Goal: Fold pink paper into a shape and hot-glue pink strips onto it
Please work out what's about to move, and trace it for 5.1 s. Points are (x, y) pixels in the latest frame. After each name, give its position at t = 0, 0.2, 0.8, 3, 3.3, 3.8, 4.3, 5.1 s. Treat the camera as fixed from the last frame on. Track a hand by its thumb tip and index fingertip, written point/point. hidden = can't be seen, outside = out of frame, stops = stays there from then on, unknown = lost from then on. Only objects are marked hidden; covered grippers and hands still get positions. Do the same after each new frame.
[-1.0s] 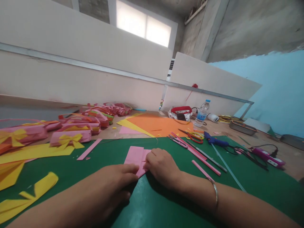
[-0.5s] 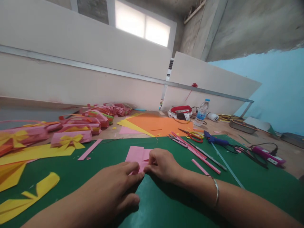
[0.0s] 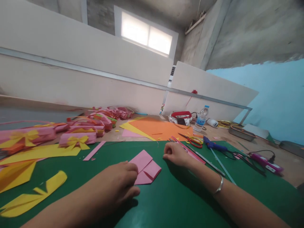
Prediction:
pink folded paper: (145, 168) (143, 162) (141, 162) (139, 158) (139, 155) (142, 156) stops
left hand: (137, 187)/(133, 192) (133, 173)/(137, 179) (130, 177)/(138, 178) unknown
right hand: (165, 157)/(163, 155) (163, 160)/(152, 161) (154, 171)/(156, 173) (145, 165)/(147, 163) (145, 164)/(147, 163) (149, 165)/(154, 162) (156, 158)/(155, 158) (148, 160)/(150, 153)

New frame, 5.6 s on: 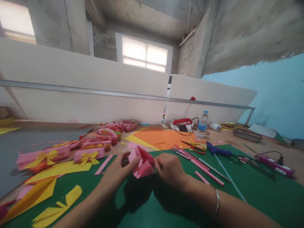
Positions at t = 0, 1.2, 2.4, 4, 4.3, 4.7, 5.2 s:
pink folded paper: (142, 162) (151, 171) (148, 173) (145, 160) (146, 168) (148, 168) (148, 173)
left hand: (140, 156)/(136, 155) (150, 166)/(154, 154) (144, 171)/(143, 156) (148, 168)/(147, 171) (140, 172)/(140, 158) (148, 193)/(150, 178) (144, 189)/(141, 181)
right hand: (156, 160)/(157, 167) (163, 170)/(157, 169) (161, 169)/(156, 170) (152, 173)/(153, 176) (152, 183)/(152, 183) (152, 183)/(155, 185) (159, 183)/(164, 189)

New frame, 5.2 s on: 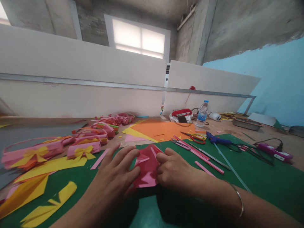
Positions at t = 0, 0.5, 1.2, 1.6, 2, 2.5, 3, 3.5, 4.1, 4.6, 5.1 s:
pink folded paper: (146, 167) (146, 163) (146, 160) (146, 161) (146, 162) (146, 163) (147, 171) (145, 171) (147, 173) (143, 174) (149, 169)
left hand: (142, 183)/(138, 175) (146, 192)/(146, 178) (136, 172)/(140, 172) (137, 167)/(136, 171) (137, 171)/(136, 171) (141, 161)/(134, 171) (138, 183)/(133, 188) (143, 179)/(134, 186) (142, 186)/(137, 190) (133, 197)/(132, 211) (140, 181)/(137, 189)
right hand: (158, 175)/(163, 181) (158, 180)/(151, 181) (155, 168)/(149, 167) (157, 168)/(147, 160) (158, 165)/(147, 158) (156, 157)/(148, 152) (158, 176)/(143, 169) (156, 179)/(154, 182) (151, 189)/(154, 188) (149, 192)/(151, 191) (161, 174)/(165, 174)

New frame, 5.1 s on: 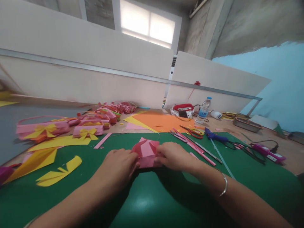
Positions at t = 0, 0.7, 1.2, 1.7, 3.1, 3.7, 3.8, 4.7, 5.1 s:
pink folded paper: (146, 153) (148, 153) (148, 153) (146, 156) (146, 154) (147, 152) (146, 152) (155, 161) (153, 166)
left hand: (137, 162)/(133, 169) (144, 165)/(137, 172) (147, 165)/(137, 168) (130, 168)/(137, 145) (140, 156)/(133, 148) (142, 150)/(137, 146) (142, 151)/(138, 146) (140, 144)/(147, 148) (136, 166)/(147, 153)
right hand: (156, 159)/(160, 160) (155, 164)/(159, 164) (160, 165)/(160, 167) (159, 165)/(159, 168) (164, 179)/(160, 173) (163, 148)/(159, 141) (155, 153)/(154, 138) (159, 142)/(151, 145) (160, 146)/(151, 153)

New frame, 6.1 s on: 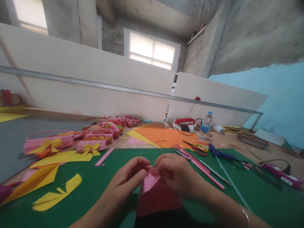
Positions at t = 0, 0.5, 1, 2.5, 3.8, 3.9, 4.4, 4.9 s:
pink folded paper: (156, 194) (153, 197) (157, 188) (154, 185) (155, 177) (154, 177) (157, 176) (155, 178)
left hand: (149, 170)/(152, 169) (151, 171)/(152, 174) (149, 177)/(148, 181) (154, 179)/(160, 167) (151, 180)/(153, 177) (148, 177)/(150, 178) (151, 175)/(151, 179) (148, 176)/(147, 182)
right hand: (160, 174)/(157, 178) (155, 173)/(153, 178) (157, 173)/(157, 174) (160, 164)/(156, 170) (154, 174)/(148, 174) (153, 173)/(146, 172) (151, 177)/(150, 174) (152, 176)/(152, 175)

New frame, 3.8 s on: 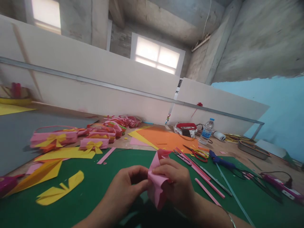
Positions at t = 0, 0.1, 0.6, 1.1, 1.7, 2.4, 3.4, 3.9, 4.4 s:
pink folded paper: (158, 179) (157, 179) (161, 179) (158, 181) (159, 183) (159, 193) (152, 179) (151, 182) (148, 183)
left hand: (154, 182)/(155, 179) (152, 179)/(153, 180) (154, 177)/(154, 181) (151, 178)/(150, 184) (154, 176)/(150, 184) (157, 184)/(156, 187) (154, 164)/(156, 162) (155, 171)/(153, 177) (154, 167)/(152, 173)
right hand: (158, 176)/(152, 176) (157, 176)/(150, 174) (155, 179)/(154, 176) (156, 178)/(156, 177) (168, 168)/(163, 159) (155, 180)/(159, 184) (164, 171)/(163, 153) (169, 165)/(162, 159) (169, 177)/(156, 173)

